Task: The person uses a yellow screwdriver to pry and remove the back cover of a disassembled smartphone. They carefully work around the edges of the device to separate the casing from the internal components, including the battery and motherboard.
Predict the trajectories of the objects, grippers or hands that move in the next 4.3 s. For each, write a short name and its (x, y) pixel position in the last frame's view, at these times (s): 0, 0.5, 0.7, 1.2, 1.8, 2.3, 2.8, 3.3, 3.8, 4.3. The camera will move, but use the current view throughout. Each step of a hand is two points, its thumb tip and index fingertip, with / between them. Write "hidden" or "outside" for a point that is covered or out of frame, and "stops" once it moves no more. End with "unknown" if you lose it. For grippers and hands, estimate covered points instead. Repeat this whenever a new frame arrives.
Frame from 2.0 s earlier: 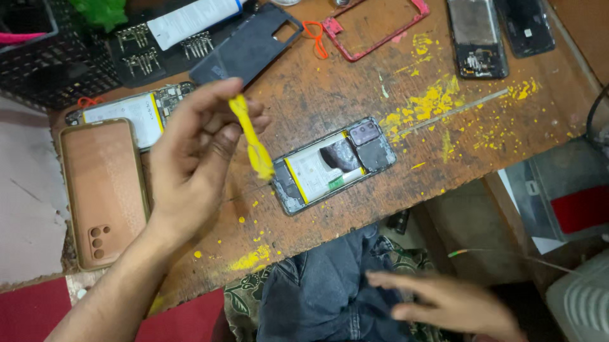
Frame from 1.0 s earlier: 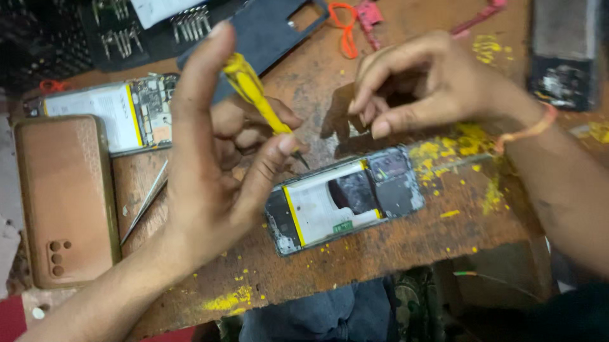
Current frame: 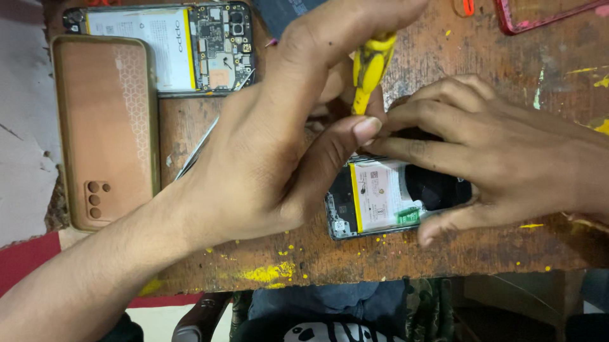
yellow screwdriver: (367, 81) (377, 96) (378, 122) hidden hidden hidden hidden hidden hidden (373, 109)
opened smartphone with black film and green sticker on battery: (404, 193) (405, 191) (407, 180) (411, 185) (415, 183) (414, 192) (416, 186) (417, 187) (402, 176) (406, 147)
left hand: (333, 126)/(356, 34) (342, 134)/(367, 66) (346, 138)/(371, 93) (358, 160)/(438, 131) (388, 181)/(419, 128) (382, 211)/(474, 152) (415, 211)/(451, 144) (355, 206)/(463, 156) (385, 167)/(424, 101) (376, 134)/(382, 71)
right hand: (431, 248)/(377, 147) (426, 242)/(374, 150) (432, 224)/(378, 140) (461, 246)/(392, 130) (444, 197)/(393, 145) (441, 200)/(394, 149) (444, 199)/(403, 162) (465, 230)/(395, 161) (440, 208)/(390, 140) (439, 184)/(400, 104)

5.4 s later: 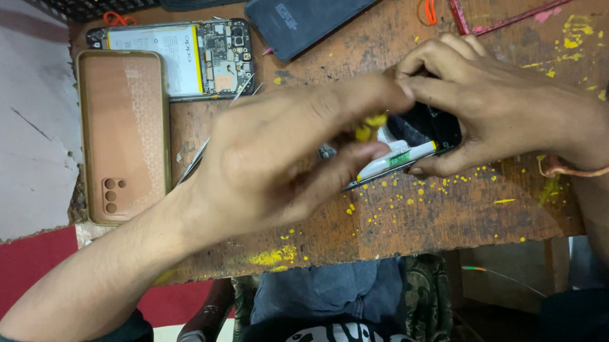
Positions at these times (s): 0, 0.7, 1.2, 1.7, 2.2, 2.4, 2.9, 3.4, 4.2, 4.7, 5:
yellow screwdriver: (369, 127) (377, 163) (356, 193) (363, 109) (374, 113) (366, 90) (347, 90) (333, 47) (367, 114) (367, 127) (362, 115)
opened smartphone with black film and green sticker on battery: (395, 141) (410, 138) (394, 135) (395, 134) (392, 143) (392, 145) (382, 142) (378, 137) (395, 123) (396, 124) (411, 133)
left hand: (370, 145)/(379, 100) (383, 182)/(407, 139) (382, 225)/(373, 189) (370, 178)/(388, 134) (381, 156)/(388, 82) (365, 140)/(378, 81) (374, 124)/(368, 79) (322, 80)/(334, 13) (358, 134)/(373, 78) (367, 144)/(395, 92) (388, 169)/(413, 123)
right hand: (425, 179)/(403, 101) (435, 176)/(391, 101) (431, 176)/(390, 99) (427, 171)/(387, 97) (422, 176)/(392, 96) (424, 179)/(389, 100) (391, 183)/(369, 122) (400, 193)/(361, 117) (411, 171)/(388, 99) (412, 171)/(382, 101) (418, 161)/(378, 93)

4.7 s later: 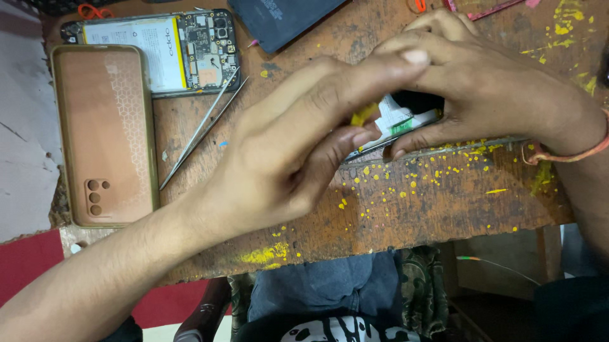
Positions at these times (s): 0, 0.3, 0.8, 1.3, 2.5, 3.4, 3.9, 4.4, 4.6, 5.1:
yellow screwdriver: (361, 118) (355, 105) (346, 85) hidden (281, 42) (298, 46) (304, 50) (305, 52) (318, 59) (310, 70)
opened smartphone with black film and green sticker on battery: (390, 116) (406, 124) (386, 121) (392, 119) (388, 102) (390, 105) (391, 106) (392, 106) (399, 101) (399, 101)
left hand: (361, 135)/(388, 80) (383, 160)/(406, 111) (376, 161)/(402, 89) (363, 142)/(400, 78) (285, 60)/outside (300, 68)/(303, 7) (305, 68)/(308, 15) (307, 77)/(313, 15) (334, 73)/(330, 5) (326, 88)/outside
right hand: (407, 162)/(375, 93) (412, 153)/(371, 85) (406, 159)/(370, 96) (405, 162)/(373, 100) (439, 125)/(406, 48) (437, 146)/(396, 58) (436, 145)/(395, 59) (436, 147)/(397, 59) (428, 102)/(400, 47) (466, 76)/(448, 12)

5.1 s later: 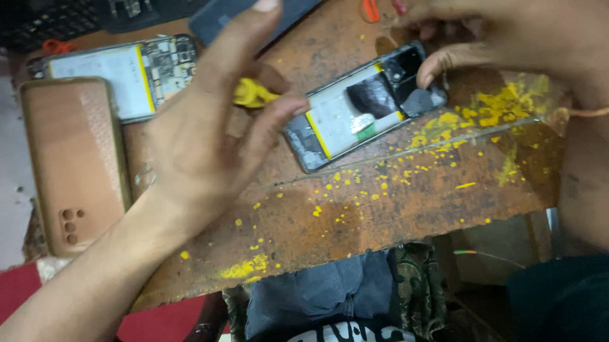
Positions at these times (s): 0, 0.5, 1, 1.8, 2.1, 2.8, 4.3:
yellow screwdriver: (259, 95) (332, 89) (380, 131) hidden hidden hidden (364, 116)
opened smartphone with black film and green sticker on battery: (364, 106) (352, 117) (325, 129) (314, 124) (307, 121) (305, 117) (347, 126)
left hand: (281, 109)/(241, 29) (335, 114)/(304, 25) (379, 144)/(390, 89) (381, 155)/(408, 118) (410, 169)/(460, 141) (404, 163)/(441, 125) (386, 134)/(375, 70)
right hand: (424, 81)/(400, 24) (423, 134)/(377, 62) (400, 155)/(349, 86) (396, 151)/(346, 85) (398, 143)/(350, 82) (387, 127)/(344, 76) (403, 150)/(354, 83)

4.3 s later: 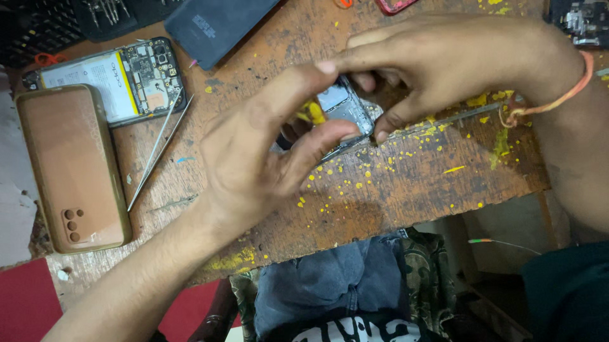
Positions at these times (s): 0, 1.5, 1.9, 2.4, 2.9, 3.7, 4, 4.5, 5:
yellow screwdriver: (315, 113) hidden (376, 99) (399, 140) (400, 132) (402, 120) (368, 108) (306, 118) (307, 124)
opened smartphone with black film and green sticker on battery: (319, 122) (241, 151) (232, 150) (251, 142) (233, 150) (264, 135) (259, 138) (314, 126) (318, 127)
left hand: (347, 128)/(311, 66) (372, 113)/(409, 89) (407, 119)/(396, 63) (408, 145)/(419, 91) (390, 124)/(395, 72) (387, 145)/(406, 93) (390, 137)/(378, 86) (345, 134)/(306, 87) (347, 137)/(311, 95)
right hand: (383, 140)/(327, 76) (373, 137)/(332, 77) (384, 132)/(376, 99) (381, 121)/(322, 70) (382, 132)/(334, 68) (381, 111)/(331, 66) (368, 134)/(324, 79) (381, 136)/(324, 75) (382, 138)/(324, 73)

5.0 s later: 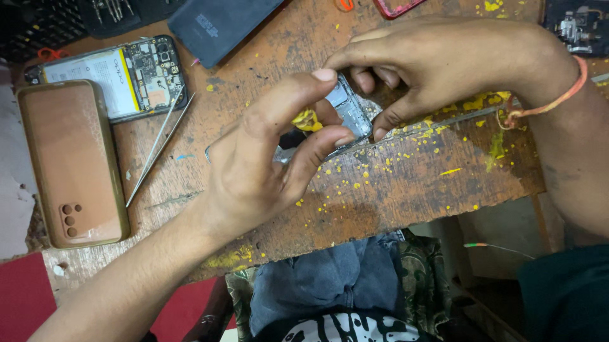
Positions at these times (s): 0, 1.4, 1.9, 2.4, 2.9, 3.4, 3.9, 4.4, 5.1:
yellow screwdriver: (307, 121) hidden (325, 112) (259, 59) (304, 52) (304, 55) (307, 54) (337, 40) (356, 51)
opened smartphone with black film and green sticker on battery: (319, 126) (347, 120) (337, 118) (298, 140) (305, 141) (306, 141) (306, 141) (316, 142) (312, 160)
left hand: (347, 135)/(312, 92) (363, 146)/(370, 89) (342, 126)/(333, 71) (270, 56)/(224, 8) (320, 61)/outside (325, 61)/(304, 14) (323, 60)/(306, 15) (320, 66)/(336, 7) (352, 59)/outside
right hand: (382, 139)/(326, 74) (389, 127)/(342, 68) (384, 134)/(368, 83) (378, 138)/(328, 68) (372, 142)/(341, 68) (380, 140)/(343, 77) (380, 139)/(342, 77) (384, 135)/(376, 78) (389, 150)/(397, 101)

